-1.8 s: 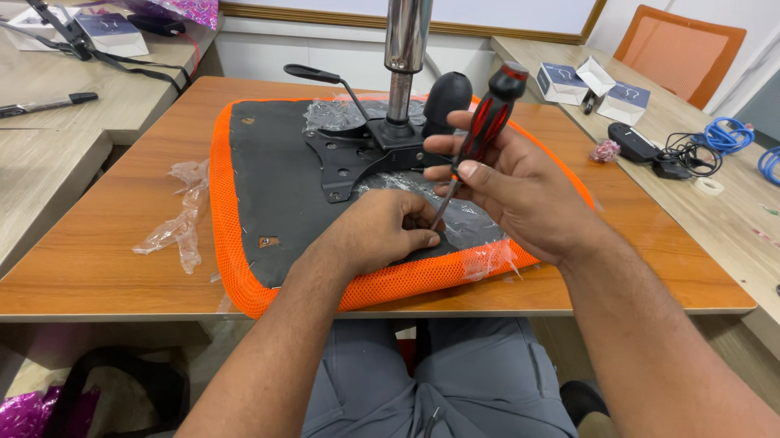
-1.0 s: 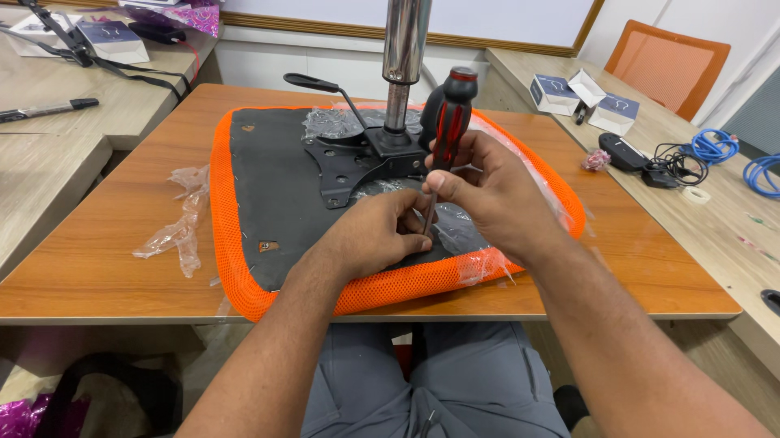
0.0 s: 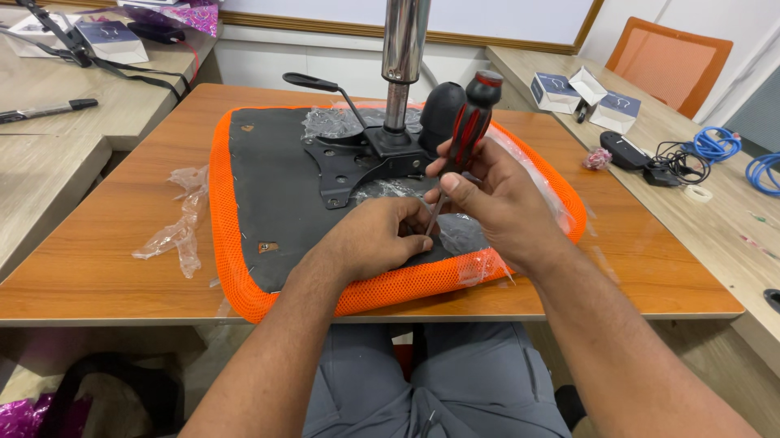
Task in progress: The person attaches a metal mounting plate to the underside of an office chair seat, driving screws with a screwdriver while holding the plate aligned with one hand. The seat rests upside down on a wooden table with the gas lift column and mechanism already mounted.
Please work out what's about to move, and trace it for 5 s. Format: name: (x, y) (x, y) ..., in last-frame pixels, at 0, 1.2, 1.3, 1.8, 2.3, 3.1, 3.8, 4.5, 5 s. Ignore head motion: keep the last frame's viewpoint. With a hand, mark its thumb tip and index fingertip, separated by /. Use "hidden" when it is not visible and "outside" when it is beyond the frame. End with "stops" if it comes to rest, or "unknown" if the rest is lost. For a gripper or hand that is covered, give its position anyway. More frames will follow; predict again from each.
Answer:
red and black screwdriver: (462, 147) (515, 164) (515, 194) (504, 200) (502, 202) (537, 142) (533, 130) stops
orange chair seat with mechanism: (378, 193) (378, 193) (378, 193) (384, 196) (378, 195) (375, 208) stops
left hand: (426, 245)/(423, 235) (446, 221)/(437, 210) (462, 213)/(452, 200) (457, 198)/(451, 188) (448, 187)/(453, 180) (466, 190)/(457, 188) (490, 209)/(483, 206) (474, 206)/(468, 204) (484, 209)/(475, 198)
right hand: (445, 178)/(443, 151) (516, 142)/(501, 159) (505, 161)/(482, 181) (495, 179)/(473, 196) (495, 177)/(479, 203) (542, 127)/(527, 126) (536, 117)/(518, 127) (542, 115)/(521, 127) (547, 116)/(526, 127)

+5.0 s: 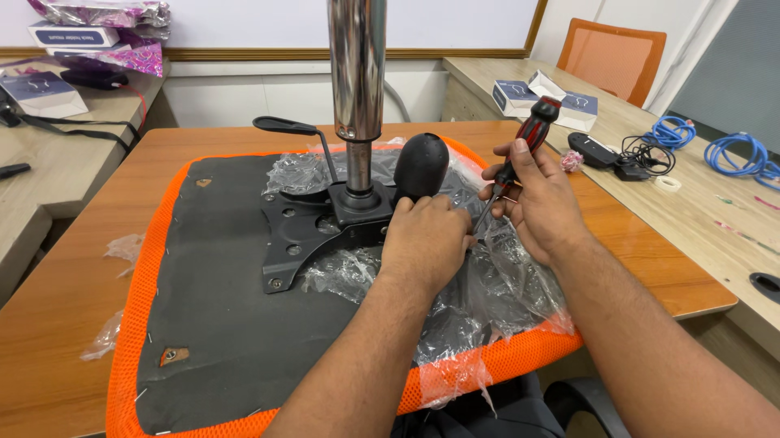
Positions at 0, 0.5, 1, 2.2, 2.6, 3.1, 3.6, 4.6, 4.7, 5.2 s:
left hand: (470, 245)/(458, 233) (471, 249)/(468, 244) (475, 248)/(464, 246) (463, 250)/(456, 235) (460, 250)/(443, 242) (457, 247)/(443, 239) (431, 239)/(428, 238) (448, 261)/(431, 247) stops
right hand: (523, 142)/(502, 153) (525, 146)/(502, 154) (531, 144)/(509, 150) (545, 140)/(522, 150) (546, 141)/(521, 151) (547, 139)/(522, 149) (491, 161)/(489, 161) (498, 161)/(495, 170) stops

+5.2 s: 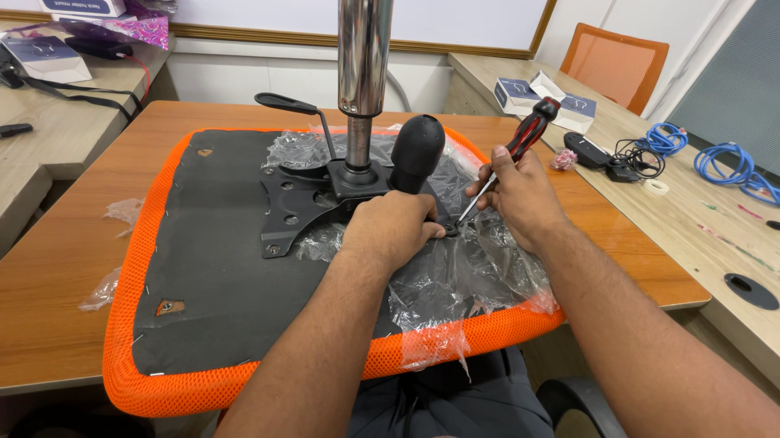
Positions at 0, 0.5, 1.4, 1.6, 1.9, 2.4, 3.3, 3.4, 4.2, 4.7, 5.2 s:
red and black screwdriver: (511, 155) (522, 155) (529, 153) (529, 154) (528, 155) (529, 155) (527, 149) (529, 148) (494, 147) (519, 141) (513, 141)
left hand: (443, 234)/(428, 225) (433, 219)/(440, 193) (435, 223)/(447, 207) (445, 211)/(426, 203) (455, 225)/(419, 214) (459, 222)/(439, 212) (461, 225)/(448, 225) (460, 225)/(447, 224) (457, 222)/(445, 213) (463, 223)/(450, 220) (458, 224)/(455, 204)
right hand: (500, 147)/(495, 158) (518, 140)/(511, 152) (526, 140)/(517, 149) (525, 141)/(519, 149) (527, 142)/(518, 150) (528, 140)/(520, 147) (523, 136)/(515, 141) (522, 136)/(516, 139) (479, 155)/(479, 129) (506, 140)/(510, 120) (493, 145)/(513, 115)

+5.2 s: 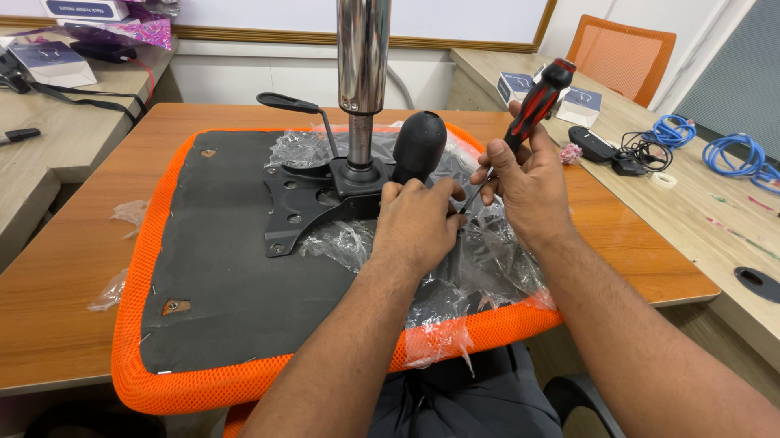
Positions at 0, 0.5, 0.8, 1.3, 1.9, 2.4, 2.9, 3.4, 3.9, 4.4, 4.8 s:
red and black screwdriver: (516, 136) (504, 138) (486, 132) (474, 132) (475, 129) (474, 129) (474, 129) (474, 130) (479, 129) (479, 130) (486, 131)
left hand: (461, 221)/(457, 201) (455, 222)/(448, 205) (455, 223)/(441, 199) (459, 226)/(442, 216) (449, 223)/(436, 213) (451, 224)/(438, 211) (453, 223)/(439, 211) (456, 223)/(441, 212) (458, 220)/(441, 217) (461, 221)/(438, 212) (457, 222)/(442, 219)
right hand: (495, 140)/(515, 109) (482, 157)/(500, 119) (473, 168)/(462, 156) (460, 174)/(462, 173) (459, 178)/(455, 174) (455, 183)/(454, 179) (460, 175)/(452, 169) (455, 180)/(454, 180) (483, 140)/(458, 138) (482, 145)/(463, 140) (481, 147)/(475, 146)

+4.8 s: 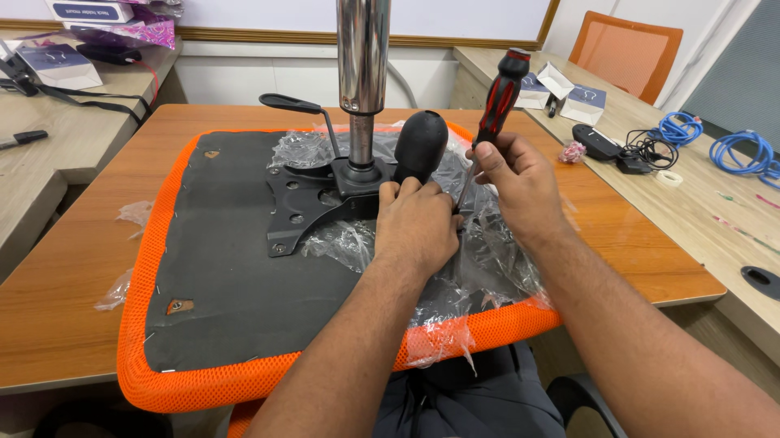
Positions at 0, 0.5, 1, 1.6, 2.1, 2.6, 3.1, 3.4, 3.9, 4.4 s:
red and black screwdriver: (487, 130) (484, 128) (484, 132) (491, 131) (491, 132) (493, 131) (484, 133) (502, 135) stops
right hand: (483, 146)/(476, 145) (476, 152)/(472, 142) (475, 154)/(471, 152) (476, 151)/(473, 145) (485, 143)/(479, 121) (488, 139)/(483, 116) (467, 149)/(480, 120) (483, 152)/(494, 126) (491, 149)/(501, 124) (485, 153)/(506, 121)

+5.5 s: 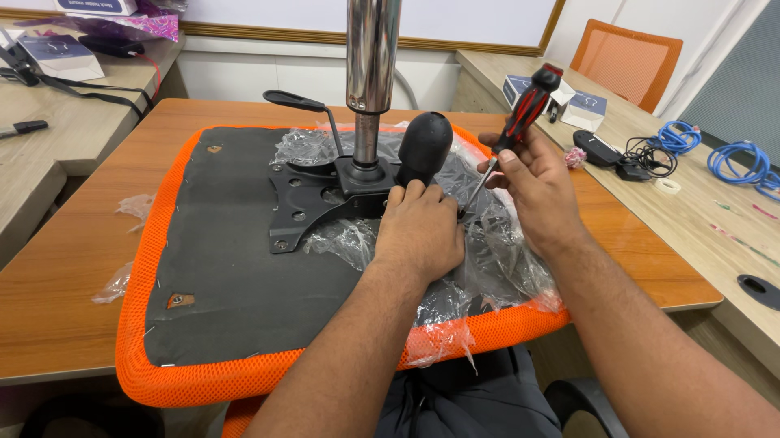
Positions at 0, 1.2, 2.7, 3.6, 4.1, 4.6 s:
right hand: (503, 155)/(502, 129) (498, 154)/(503, 124) (494, 156)/(519, 129) (502, 158)/(505, 125) stops

